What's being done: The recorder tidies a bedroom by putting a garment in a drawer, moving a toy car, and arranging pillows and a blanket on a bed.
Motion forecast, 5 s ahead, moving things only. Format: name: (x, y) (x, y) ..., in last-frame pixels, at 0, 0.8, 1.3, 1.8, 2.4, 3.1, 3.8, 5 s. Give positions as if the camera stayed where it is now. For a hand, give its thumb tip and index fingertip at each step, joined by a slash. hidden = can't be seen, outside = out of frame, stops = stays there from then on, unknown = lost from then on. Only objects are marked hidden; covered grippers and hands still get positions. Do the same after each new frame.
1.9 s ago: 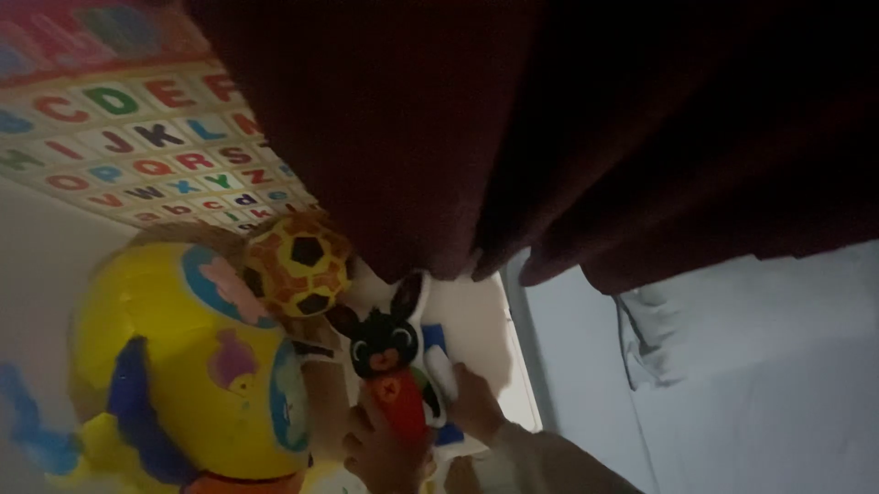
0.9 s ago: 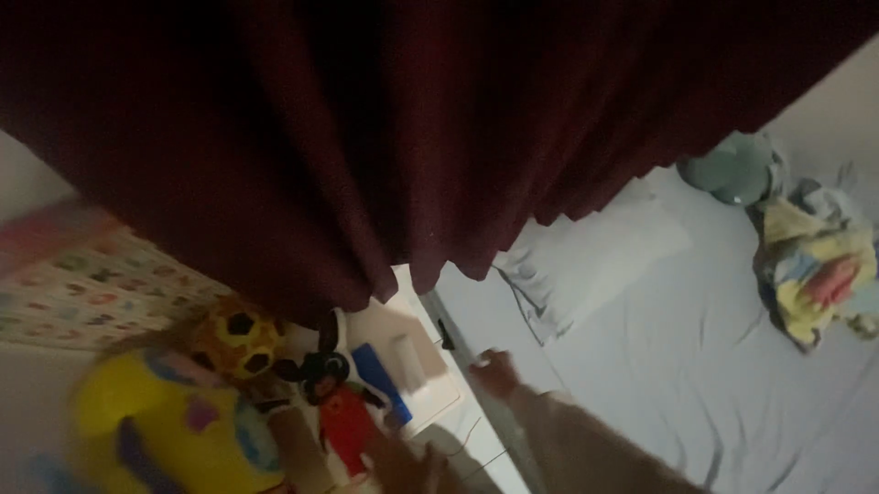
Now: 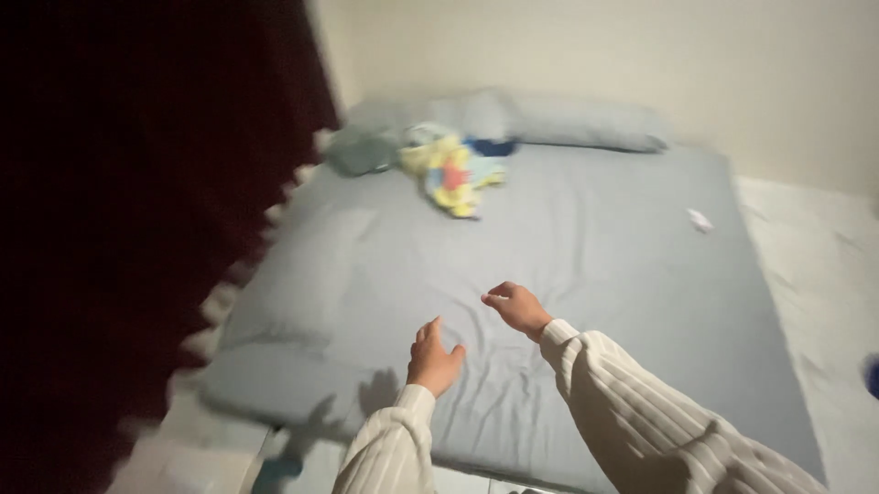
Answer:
left hand: (460, 348)/(436, 318) (788, 423)/(760, 372) outside outside outside outside outside outside
right hand: (484, 298)/(491, 297) outside outside outside outside outside outside outside

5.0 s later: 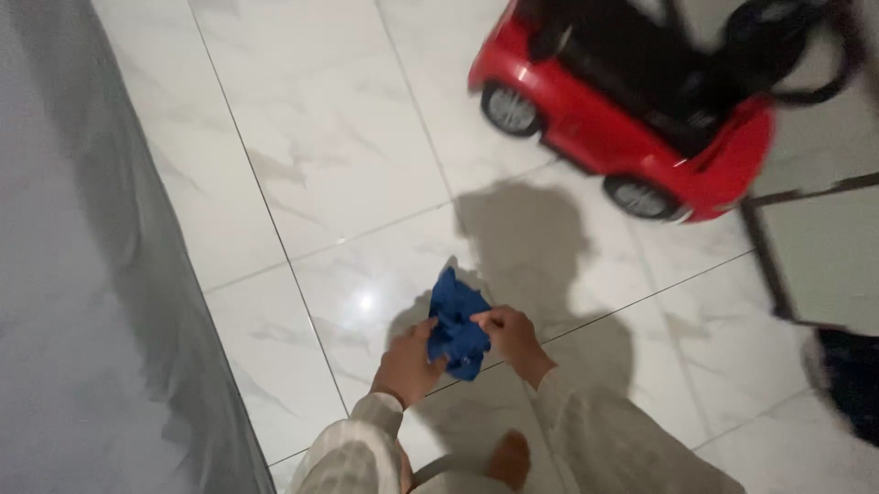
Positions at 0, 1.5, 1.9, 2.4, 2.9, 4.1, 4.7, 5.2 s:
blue shorts: (457, 324) (585, 271) (547, 373) (569, 168) (635, 282) hidden hidden hidden

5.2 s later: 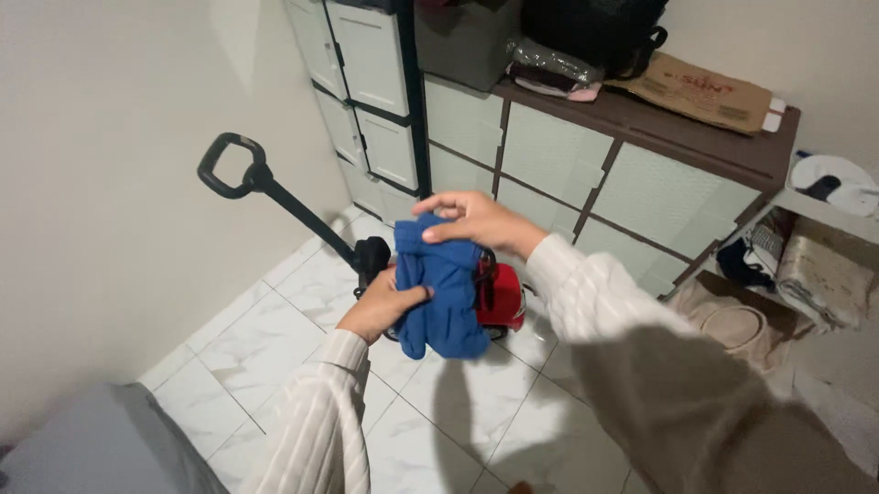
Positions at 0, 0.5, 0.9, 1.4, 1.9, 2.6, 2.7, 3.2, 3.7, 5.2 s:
blue shorts: (441, 288) (465, 193) (440, 181) (445, 163) (444, 166) (490, 183) (494, 188) (511, 213) (520, 224) (525, 244)
left hand: (427, 290)/(431, 284) (413, 251)/(404, 224) (449, 191)/(459, 180) (440, 183)/(448, 181) (441, 174)/(449, 171) (487, 165)/(493, 180) (494, 170)/(498, 184) (506, 190)/(510, 200) (515, 206)/(520, 215) (518, 228)/(518, 236)
right hand: (428, 236)/(415, 213) (451, 163)/(438, 141) (436, 134)/(427, 121) (436, 116)/(435, 108) (443, 122)/(442, 116) (496, 147)/(498, 141) (502, 151)/(506, 146) (524, 174)/(532, 176) (536, 192)/(543, 196) (612, 256)/(601, 257)

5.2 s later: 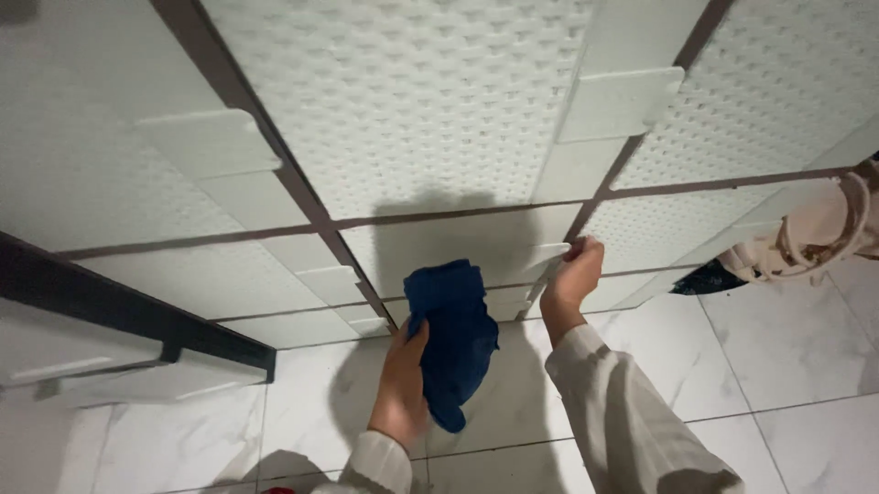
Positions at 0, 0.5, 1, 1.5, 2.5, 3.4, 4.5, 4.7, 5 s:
blue shorts: (452, 338) (479, 301) (473, 295) (457, 327) (448, 335) (548, 375) (474, 289) (466, 282) (466, 282)
pale green plastic cabinet door: (460, 247) (424, 272) (418, 264) (400, 299) (394, 301) (385, 323) (373, 352) (375, 348) (374, 339)
left hand: (419, 322)/(423, 318) (440, 292)/(450, 283) (438, 290)/(449, 278) (429, 318)/(432, 307) (429, 308)/(444, 293) (520, 311)/(510, 302) (462, 391)/(440, 407) (458, 381)/(443, 392) (456, 367)/(437, 377)
right hand: (593, 241)/(576, 252) (568, 268)/(559, 273) (580, 245)/(554, 264) (539, 301)/(535, 284) (582, 270)/(551, 286) (569, 369)/(536, 355) (454, 309)/(446, 306) (447, 320)/(438, 324) (460, 311)/(459, 313)

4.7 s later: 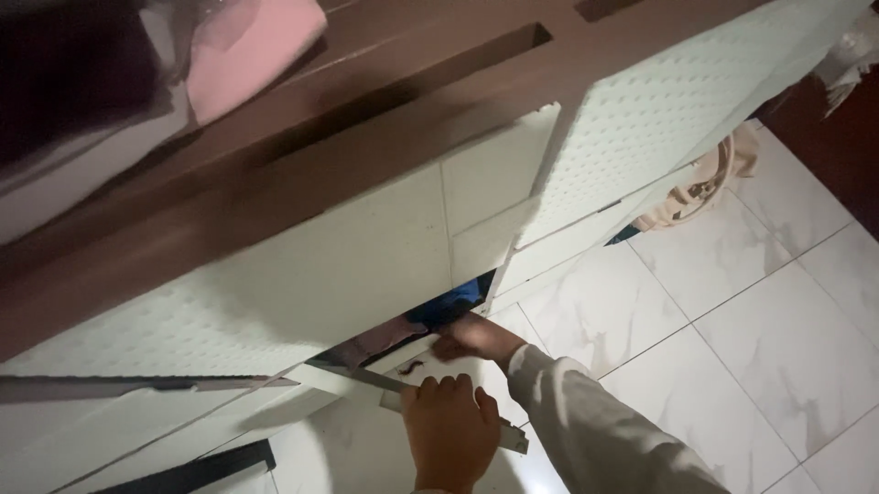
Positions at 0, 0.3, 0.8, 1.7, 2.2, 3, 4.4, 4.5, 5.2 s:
pale green plastic cabinet door: (398, 398) (393, 390) (408, 364) (431, 318) (421, 322) (439, 311) (367, 308) stops
left hand: (481, 392)/(470, 407) (475, 381)/(460, 395) (461, 347)/(459, 306) (394, 267)/(436, 206) (368, 270)/(404, 208) (399, 249)/(450, 191) outside outside outside
right hand: (440, 327)/(432, 334) (447, 313)/(446, 314) (533, 348)/(509, 359) (537, 321)/(502, 321) (543, 320)/(513, 315) (550, 276)/(529, 271) (440, 343)/(423, 364) (414, 353)/(399, 375) outside

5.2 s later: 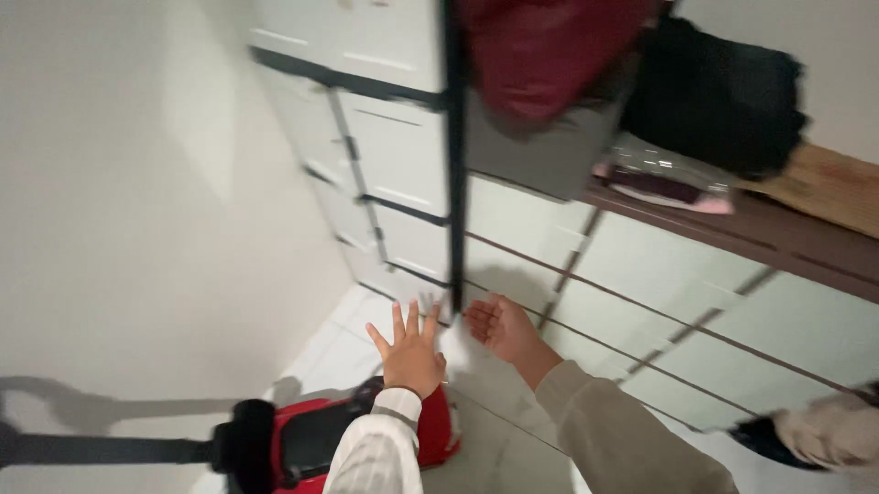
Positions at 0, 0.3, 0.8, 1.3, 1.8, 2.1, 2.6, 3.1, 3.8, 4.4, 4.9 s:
red ride-on toy car with push handle: (336, 436) (336, 436) (336, 436) (195, 473) (126, 487) (137, 475) (230, 454) outside outside outside outside
left hand: (437, 359)/(432, 305) (326, 366)/(314, 312) (137, 414)/(88, 374) outside outside outside (123, 379)/(123, 355) (315, 386)/(322, 357) (536, 479)/(591, 456) outside outside
right hand: (490, 294)/(475, 304) (395, 284)/(381, 297) (262, 307)/(253, 322) (148, 333)/(146, 353) (79, 379)/(81, 394) (26, 359)/(54, 355) (159, 341)/(202, 324) (348, 361)/(378, 355) (557, 474)/(561, 471) outside outside

